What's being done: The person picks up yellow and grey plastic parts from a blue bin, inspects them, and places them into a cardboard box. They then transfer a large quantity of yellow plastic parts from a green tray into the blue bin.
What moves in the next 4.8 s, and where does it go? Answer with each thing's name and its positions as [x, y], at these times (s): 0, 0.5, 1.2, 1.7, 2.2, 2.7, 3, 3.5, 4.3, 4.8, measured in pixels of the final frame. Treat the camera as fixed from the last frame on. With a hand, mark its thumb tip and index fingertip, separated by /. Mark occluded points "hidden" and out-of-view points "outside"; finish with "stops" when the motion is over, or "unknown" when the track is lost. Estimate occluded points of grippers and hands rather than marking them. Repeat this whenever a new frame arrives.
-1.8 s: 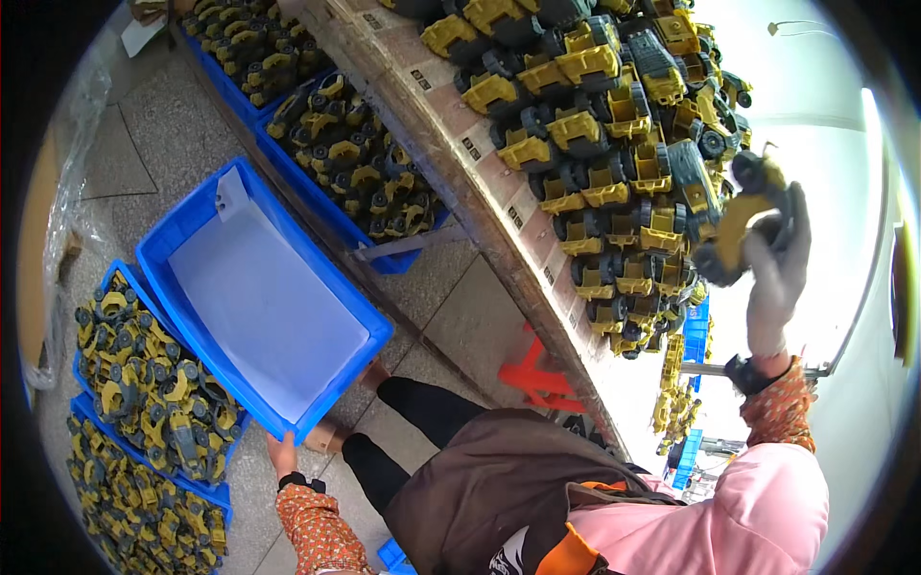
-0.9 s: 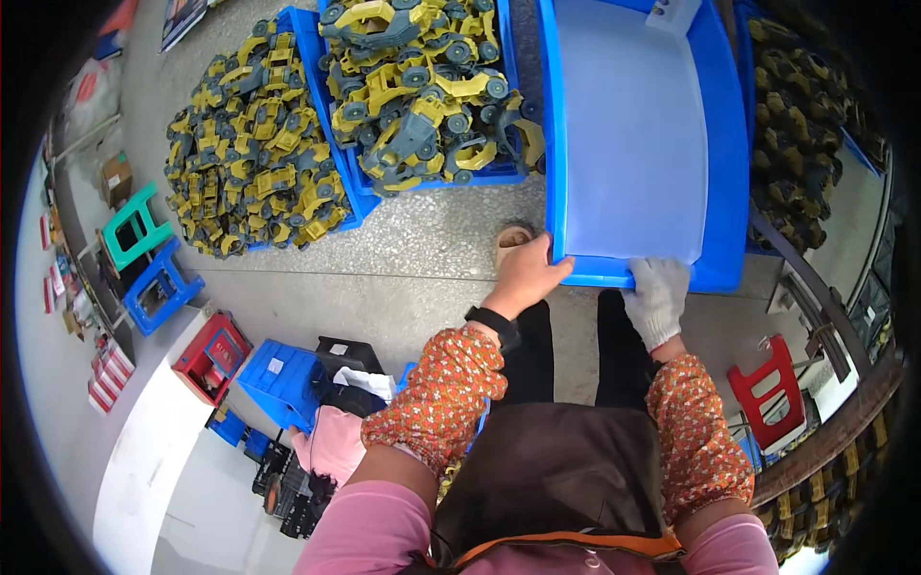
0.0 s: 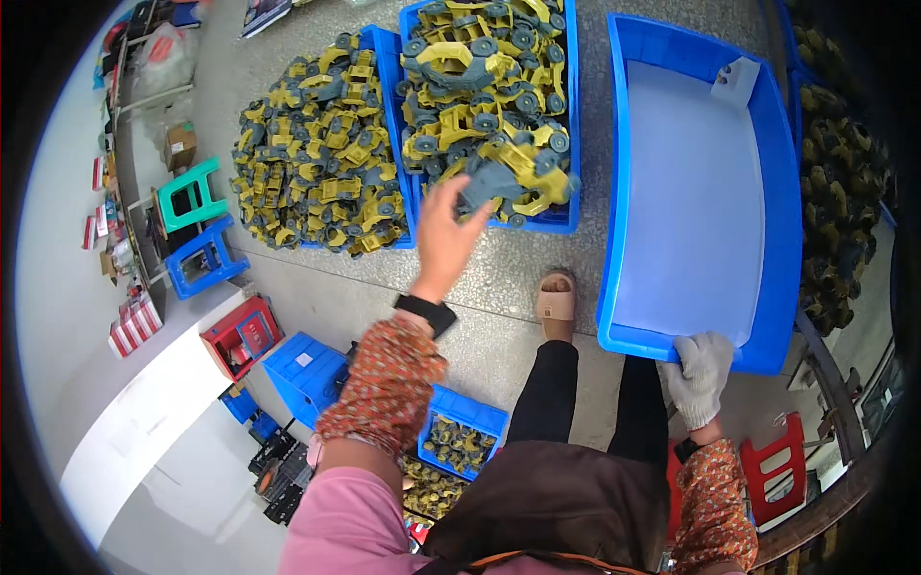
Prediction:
empty blue plastic bin: [698, 198] [693, 200] [690, 206] [674, 203] [674, 207] [766, 328] stops
yellow toy truck with hinged grey top: [524, 168] [476, 117] [476, 117] [492, 113] [466, 125] [307, 224] outside hidden hidden hidden
left hand: [489, 208]/[469, 183] [397, 132]/[363, 99] [435, 280]/[430, 257] [449, 129]/[443, 84] [409, 133]/[384, 100] [238, 350]/[332, 323] outside unknown
right hand: [669, 358]/[678, 348] [662, 356]/[673, 352] [661, 362]/[675, 358] [631, 341]/[632, 344] [634, 361]/[637, 359] [646, 496]/[693, 451] unknown

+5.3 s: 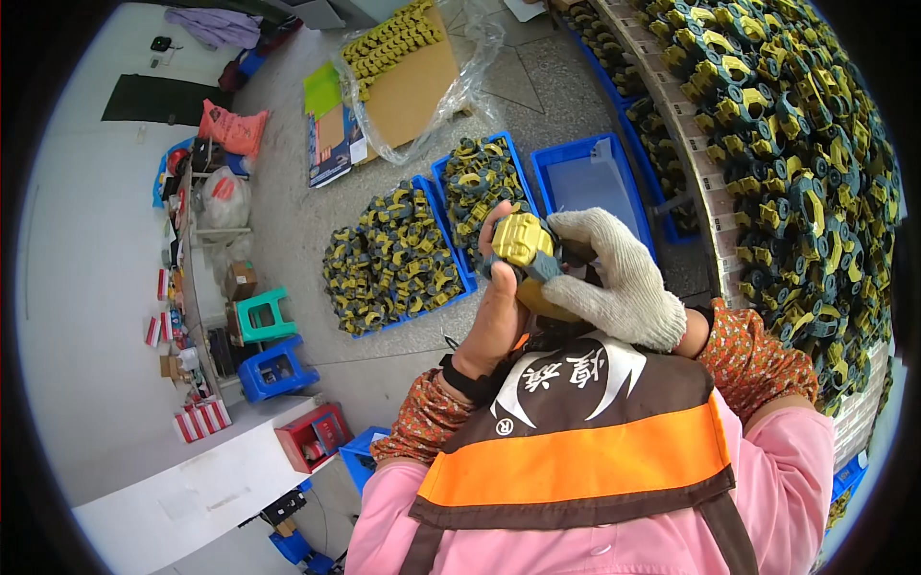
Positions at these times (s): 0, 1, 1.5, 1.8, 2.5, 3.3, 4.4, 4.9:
yellow toy truck with hinged grey top: [531, 262] [535, 262] [543, 275] [549, 280] [546, 269] [514, 264] [523, 263] [546, 279]
left hand: [490, 267]/[511, 205] [535, 267]/[526, 196] [517, 233]/[549, 203] [535, 239]/[559, 218] [540, 260]/[543, 191] [436, 223]/[503, 191] [437, 251]/[503, 197] [465, 249]/[542, 206]
right hand: [551, 286]/[558, 223] [555, 276]/[570, 220] [568, 257]/[562, 210] [566, 258]/[565, 217] [583, 260]/[581, 215] [584, 266]/[588, 243] [561, 320]/[563, 277] [571, 293]/[578, 247]

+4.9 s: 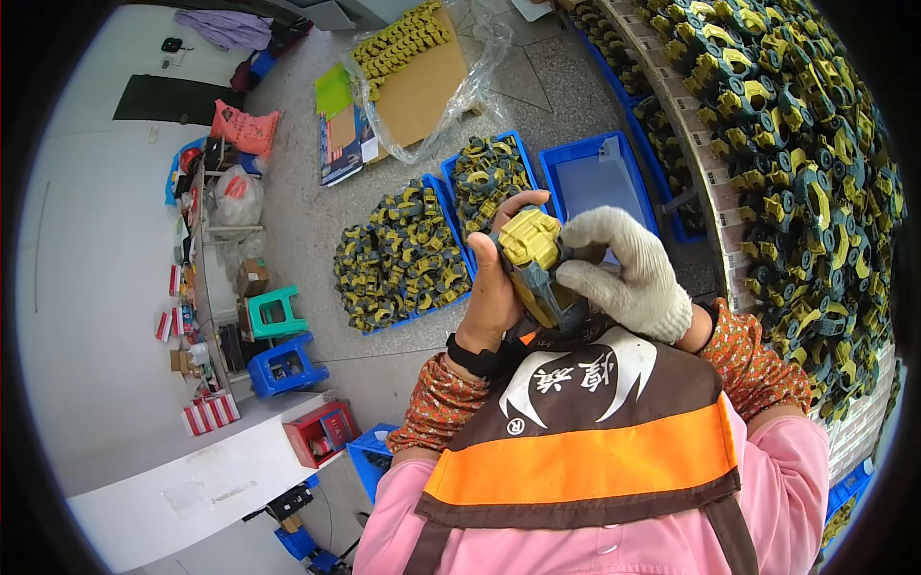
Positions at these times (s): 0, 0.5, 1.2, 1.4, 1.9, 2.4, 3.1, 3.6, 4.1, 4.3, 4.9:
yellow toy truck with hinged grey top: [540, 266] [546, 267] [541, 268] [543, 261] [517, 243] [529, 231] [523, 231] [522, 220] [515, 226] [527, 241] [538, 244]
left hand: [458, 236]/[537, 197] [483, 216]/[554, 196] [500, 268]/[541, 208] [515, 257]/[550, 210] [434, 202]/[495, 178] [496, 204]/[512, 195] [501, 207]/[481, 167] [551, 226]/[477, 160] [519, 226]/[479, 188] [515, 229]/[495, 188] [539, 258]/[523, 200]
right hand: [565, 281]/[571, 235] [560, 266]/[566, 223] [575, 261]/[570, 241] [574, 254]/[578, 242] [566, 246]/[558, 221] [571, 226]/[557, 213] [566, 248]/[553, 186] [570, 245]/[561, 190] [560, 265]/[560, 199] [566, 244]/[558, 185] [563, 271]/[556, 199]

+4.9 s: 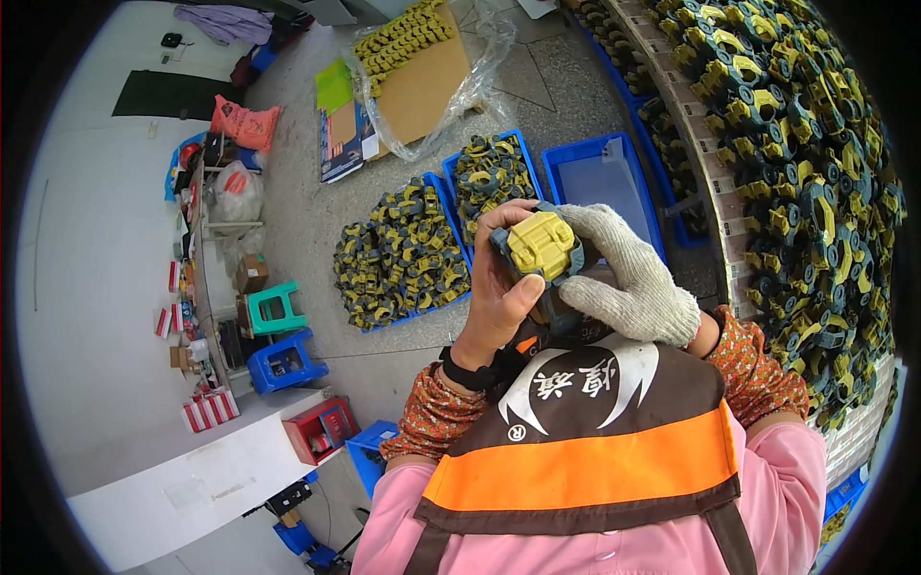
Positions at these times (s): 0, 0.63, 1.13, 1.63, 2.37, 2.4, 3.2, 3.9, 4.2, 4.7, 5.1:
yellow toy truck with hinged grey top: [543, 262] [536, 271] [533, 277] [528, 275] [545, 272] [546, 271] [550, 277] [558, 278] [562, 276] [570, 272] [582, 248]
left hand: [544, 278]/[528, 214] [519, 284]/[517, 210] [519, 283]/[514, 213] [539, 296]/[518, 214] [564, 267]/[540, 215] [566, 266]/[542, 215] [550, 271]/[532, 207] [553, 282]/[534, 208] [576, 299]/[537, 219] [587, 303]/[539, 222] [583, 317]/[553, 234]
right hand: [567, 289]/[562, 215] [565, 301]/[564, 224] [561, 278]/[568, 239] [548, 288]/[563, 243] [569, 250]/[578, 231] [570, 249]/[577, 229] [570, 246]/[556, 223] [579, 235]/[559, 221] [579, 237]/[559, 220] [573, 251]/[558, 217] [629, 207]/[584, 185]

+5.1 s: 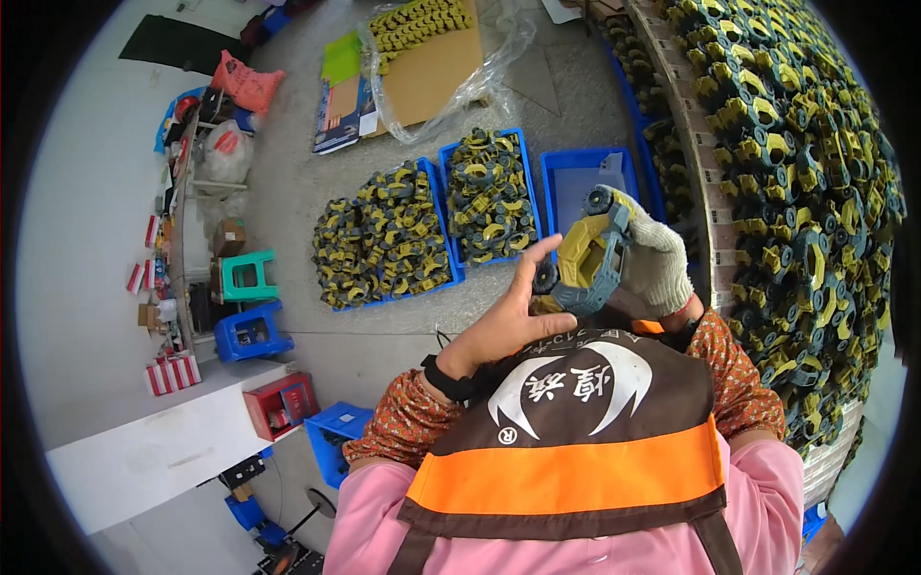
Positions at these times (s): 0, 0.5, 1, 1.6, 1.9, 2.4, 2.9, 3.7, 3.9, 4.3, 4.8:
yellow toy truck with hinged grey top: [587, 256] [579, 261] [574, 267] [566, 268] [561, 273] [555, 275] [546, 275] [544, 261] [531, 257] [551, 236] [568, 224]
yellow and grey toy truck: hidden hidden hidden hidden hidden [817, 258] [817, 258] [813, 250] [832, 260] [807, 245] [662, 220]
left hand: [580, 325]/[558, 238] [566, 326]/[555, 260] [565, 330]/[556, 264] [570, 326]/[545, 266] [568, 318]/[538, 270] [539, 312]/[529, 263] [532, 297]/[531, 253] [536, 280]/[532, 242] [521, 282]/[522, 247] [544, 269]/[563, 224] [573, 249]/[575, 206]
right hand: [640, 223]/[596, 195] [633, 224]/[584, 200] [613, 226]/[577, 212] [607, 218]/[572, 222] [597, 225]/[565, 233] [585, 234]/[570, 234] [744, 221]/[757, 208] [810, 263]/[828, 242] [836, 279]/[848, 255] [818, 255]/[826, 212] [697, 240]/[684, 180]

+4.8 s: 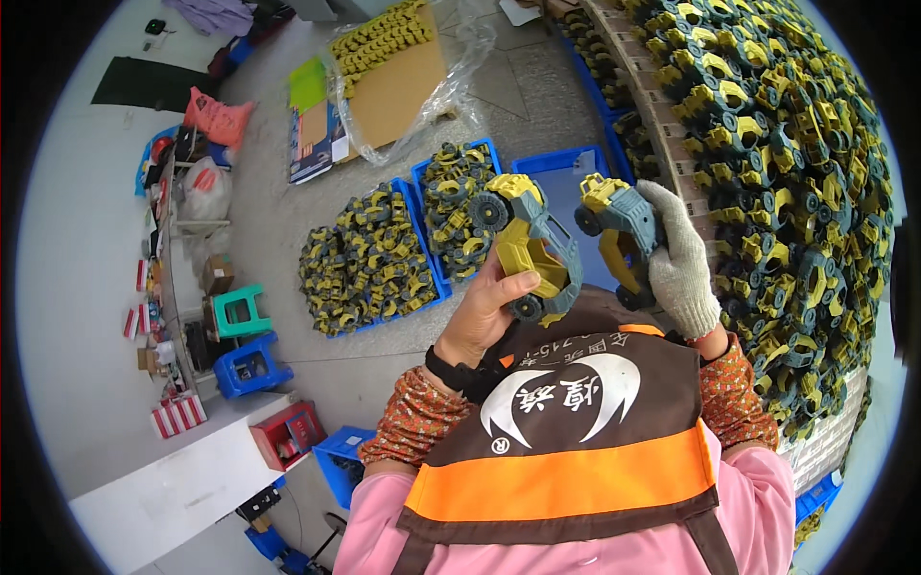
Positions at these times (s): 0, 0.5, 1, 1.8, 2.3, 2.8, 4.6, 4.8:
yellow toy truck with hinged grey top: [530, 249] [499, 265] [501, 272] [501, 277] [491, 281] [490, 289] [501, 279] [509, 274]
yellow and grey toy truck: [622, 239] [581, 259] [586, 266] [589, 275] [603, 273] [605, 275] [718, 246] [783, 251]
left hand: [535, 276]/[537, 228] [478, 288]/[521, 233] [480, 295]/[527, 237] [484, 299]/[520, 244] [479, 301]/[506, 257] [476, 299]/[499, 264] [494, 292]/[507, 266] [501, 289]/[514, 263]
right hand: [668, 245]/[647, 186] [625, 256]/[601, 198] [618, 262]/[608, 213] [623, 266]/[611, 229] [626, 258]/[622, 230] [626, 257]/[622, 228] [742, 258]/[744, 223] [799, 271]/[800, 246]

